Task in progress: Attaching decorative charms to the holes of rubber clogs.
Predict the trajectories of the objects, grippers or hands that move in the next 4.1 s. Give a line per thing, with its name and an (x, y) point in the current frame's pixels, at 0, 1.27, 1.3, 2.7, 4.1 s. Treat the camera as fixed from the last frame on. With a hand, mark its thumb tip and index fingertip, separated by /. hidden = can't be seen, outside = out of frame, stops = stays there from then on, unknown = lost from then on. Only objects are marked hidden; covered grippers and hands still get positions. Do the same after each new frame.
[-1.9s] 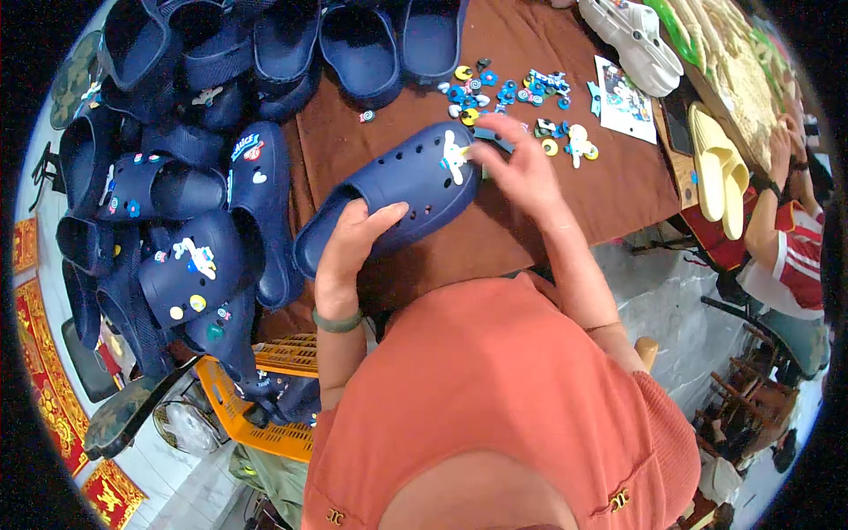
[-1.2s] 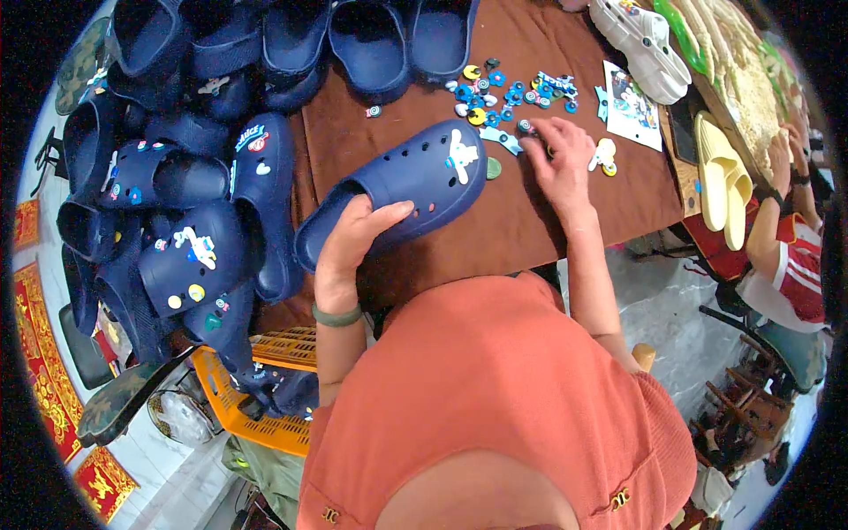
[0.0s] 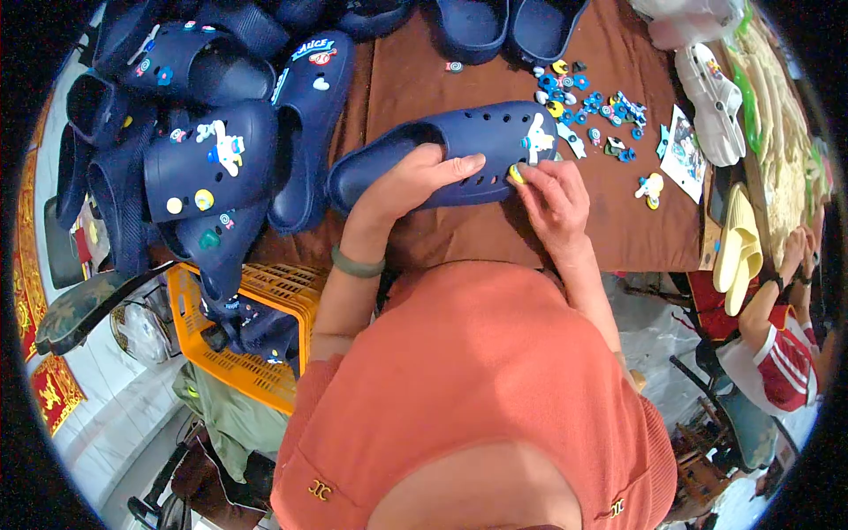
round yellow charm: (517, 174) (494, 178) (494, 178) (493, 171) (488, 173)
small round blue and pink charm: (594, 135) (594, 135) (594, 135) (594, 135) (492, 179)
left hand: (482, 162)/(489, 158) (487, 185)/(448, 171) (487, 184)/(448, 170) (481, 171)/(468, 148) (471, 130)/(441, 170)
right hand: (519, 181)/(524, 169) (524, 242)/(503, 176) (524, 243)/(503, 176) (489, 182)/(502, 171) (490, 187)/(499, 169)

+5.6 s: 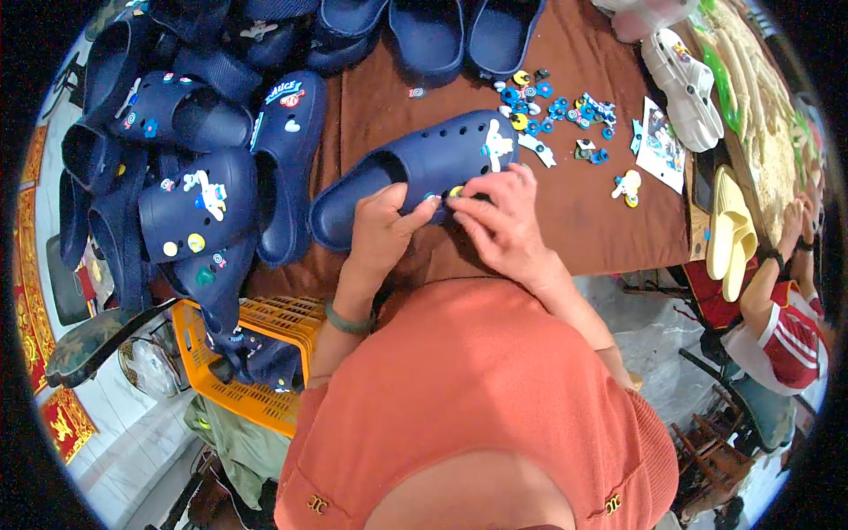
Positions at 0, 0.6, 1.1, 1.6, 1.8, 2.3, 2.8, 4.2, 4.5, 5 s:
navy rubber clog: (416, 172) (414, 175) (407, 179) (401, 182) (401, 181) (402, 181) (401, 182) (402, 187) (417, 172) (418, 178)
blue Alice banner charm: (537, 148) (538, 149) (525, 121) (441, 130) (449, 131) (449, 148) (441, 125) (442, 138) (444, 131) (445, 130)
left hand: (433, 203)/(420, 198) (433, 212)/(427, 201) (439, 205)/(429, 198) (443, 204)/(428, 205) (445, 203)/(435, 201) (443, 205)/(437, 202) (446, 205)/(431, 204) (444, 212)/(439, 198) (439, 208)/(434, 193) (431, 190)/(429, 190)
right hand: (466, 216)/(458, 204) (537, 158)/(545, 140) (537, 134)/(541, 119) (466, 137)/(460, 124) (462, 143)/(454, 125) (471, 142)/(442, 126) (464, 125)/(454, 113) (473, 145)/(456, 129) (530, 85)/(527, 82) (492, 176)/(468, 116)

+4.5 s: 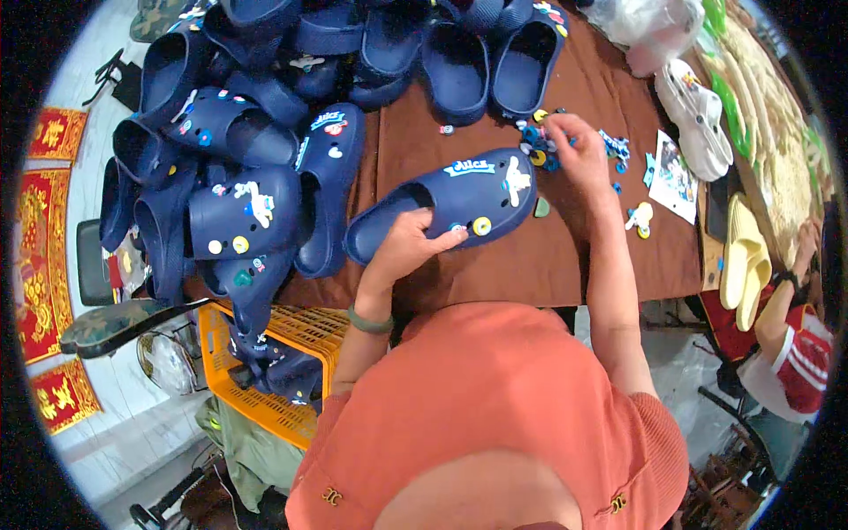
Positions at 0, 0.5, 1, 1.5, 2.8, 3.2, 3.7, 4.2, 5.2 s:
navy rubber clog: (444, 203) (444, 208) (436, 213) (441, 215) outside outside outside outside hidden
navy rubber clog: (527, 62) (527, 62) (527, 62) (527, 62) (527, 62) (527, 62) (550, 56) (510, 143) (456, 215)
round yellow charm: (481, 225) (483, 224) (482, 230) (501, 221) hidden hidden hidden hidden hidden
small round blue and pink charm: (458, 229) (461, 229) (472, 228) (482, 228) hidden hidden hidden hidden hidden
white rabbit charm: hidden hidden hidden hidden (566, 11) (566, 11) (574, 12) (554, 72) hidden
pink flower charm: hidden hidden hidden hidden (571, 20) (571, 20) (563, 52) (553, 92) hidden
round yellow charm: hidden hidden hidden hidden (572, 32) (572, 32) (568, 22) (530, 116) (504, 225)
left hand: (463, 237)/(460, 223) (456, 221)/(455, 221) (458, 224)/(463, 223) (465, 229)/(457, 226) outside outside (576, 53)/(573, 53) (527, 170)/(520, 143) (490, 236)/(500, 218)
right hand: (548, 126)/(546, 123) (512, 210)/(492, 154) (499, 238)/(486, 154) (510, 153)/(504, 137) (530, 127)/(529, 130) (540, 122)/(538, 124) (594, 112)/(589, 110) (626, 120)/(596, 94) (492, 183)/(503, 177)

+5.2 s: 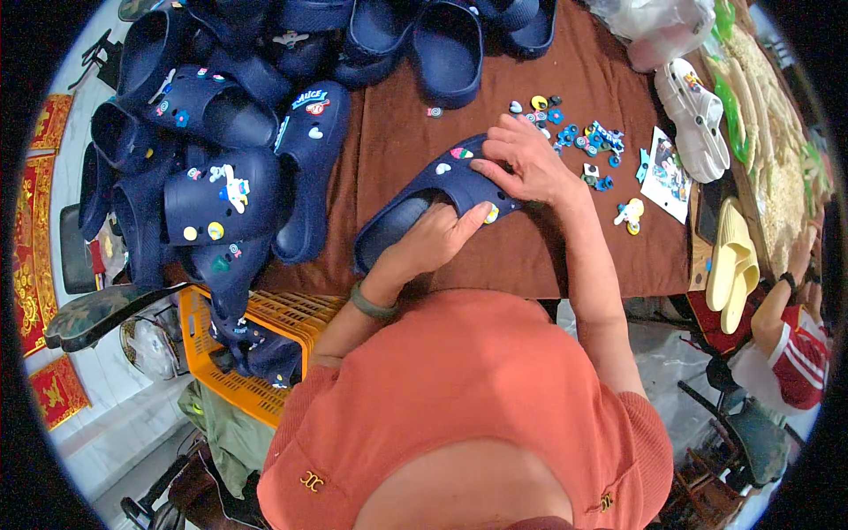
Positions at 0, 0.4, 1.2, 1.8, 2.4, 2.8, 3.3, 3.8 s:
navy rubber clog: (440, 199) (439, 199) (441, 188) (457, 208) (453, 214) stops
pink and green charm: (461, 152) (460, 154) (441, 143) (481, 168) hidden hidden hidden (478, 164)
pink flower charm: hidden hidden (497, 166) (525, 209) stops
round yellow charm: (490, 212) (491, 213) (476, 197) (498, 233) stops
white heart charm: (443, 168) (443, 169) (423, 160) (461, 180) stops
left hand: (475, 223)/(486, 204) (481, 225)/(484, 205) (464, 196)/(464, 196) (489, 228)/(480, 229) (496, 230)/(486, 229) (496, 232)/(475, 240) (495, 233)/(477, 240) (490, 230)/(488, 233)
right hand: (479, 167)/(491, 162) (472, 162)/(494, 163) (530, 129)/(549, 135) (543, 142)/(541, 135) (480, 173)/(487, 163) (480, 172)/(492, 166) (484, 171)/(495, 166) (477, 173)/(487, 159)

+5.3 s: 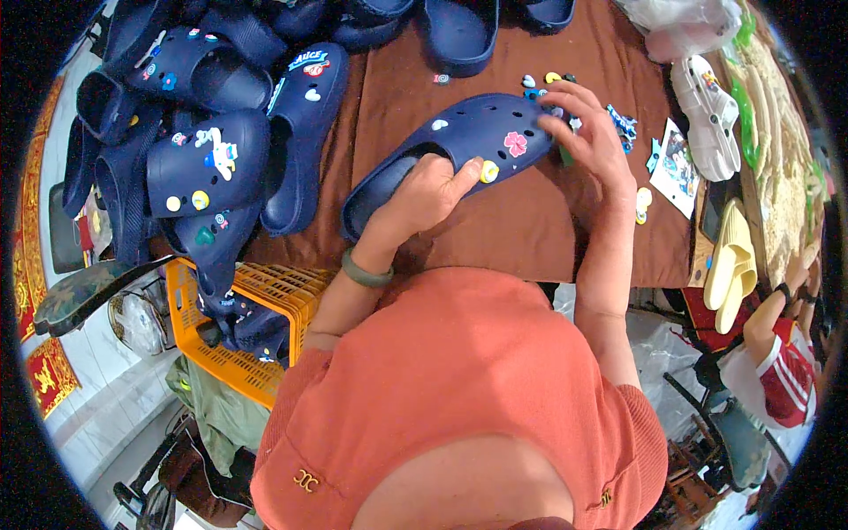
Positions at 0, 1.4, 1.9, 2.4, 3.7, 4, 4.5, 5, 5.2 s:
navy rubber clog: (450, 156) (432, 150) (432, 148) (446, 169) (441, 187) (442, 187) (425, 155) stops
pink flower charm: (515, 143) (492, 145) (532, 157) (575, 174) stops
round yellow charm: (488, 171) (476, 154) hidden hidden hidden hidden hidden hidden hidden
white heart charm: (440, 125) (425, 114) (425, 115) (448, 139) hidden hidden hidden hidden (564, 155)
left hand: (470, 177)/(480, 168) (458, 151)/(455, 148) (459, 151)/(455, 153) (463, 188)/(446, 190) (476, 204)/(447, 207) (472, 202)/(440, 202) (435, 157)/(416, 175) stops
right hand: (542, 124)/(544, 102) (476, 157)/(480, 126) (462, 145)/(481, 135) (539, 86)/(522, 93) (445, 116)/(466, 123) (443, 111)/(465, 121) (561, 122)/(567, 127) (532, 157)/(557, 125) (577, 120)/(592, 112)

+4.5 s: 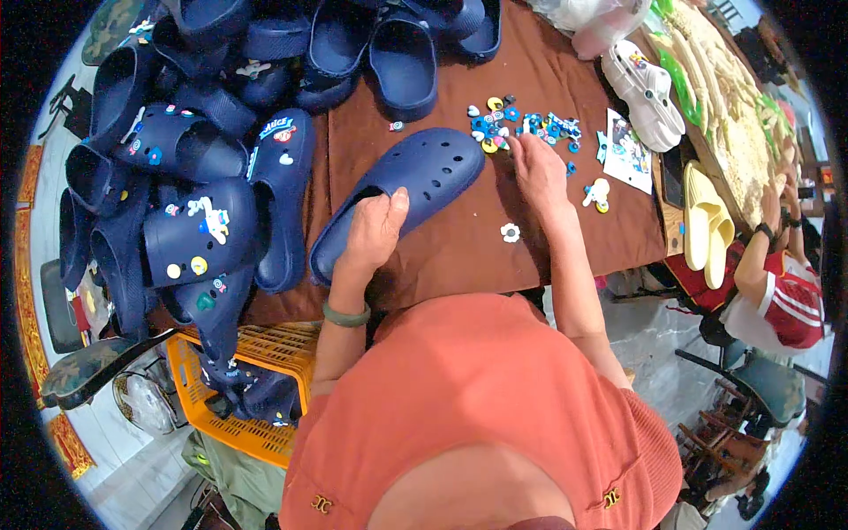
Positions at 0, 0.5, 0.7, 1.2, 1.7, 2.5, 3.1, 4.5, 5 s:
navy rubber clog: (395, 196) (400, 192) (399, 195) (401, 202) (401, 212) (395, 218) (401, 219) (390, 218) (397, 216)
white rabbit charm: (526, 138) (526, 138) (526, 138) (526, 138) (538, 142) (457, 176) (465, 187) (460, 177) (460, 176)
left hand: (404, 196)/(390, 216) (405, 194)/(393, 218) (402, 198)/(388, 219) (407, 206)/(392, 227) (409, 235)/(414, 220) (421, 221)/(411, 245) (422, 236)/(406, 255) (416, 221)/(408, 241) (408, 216)/(405, 242)
right hand: (509, 140)/(516, 143) (491, 179)/(507, 143) (524, 135)/(536, 123) (524, 148)/(536, 134) (537, 147)/(543, 134) (475, 184)/(470, 173) (464, 188)/(467, 170) (457, 185)/(448, 151) (484, 161)/(489, 134)

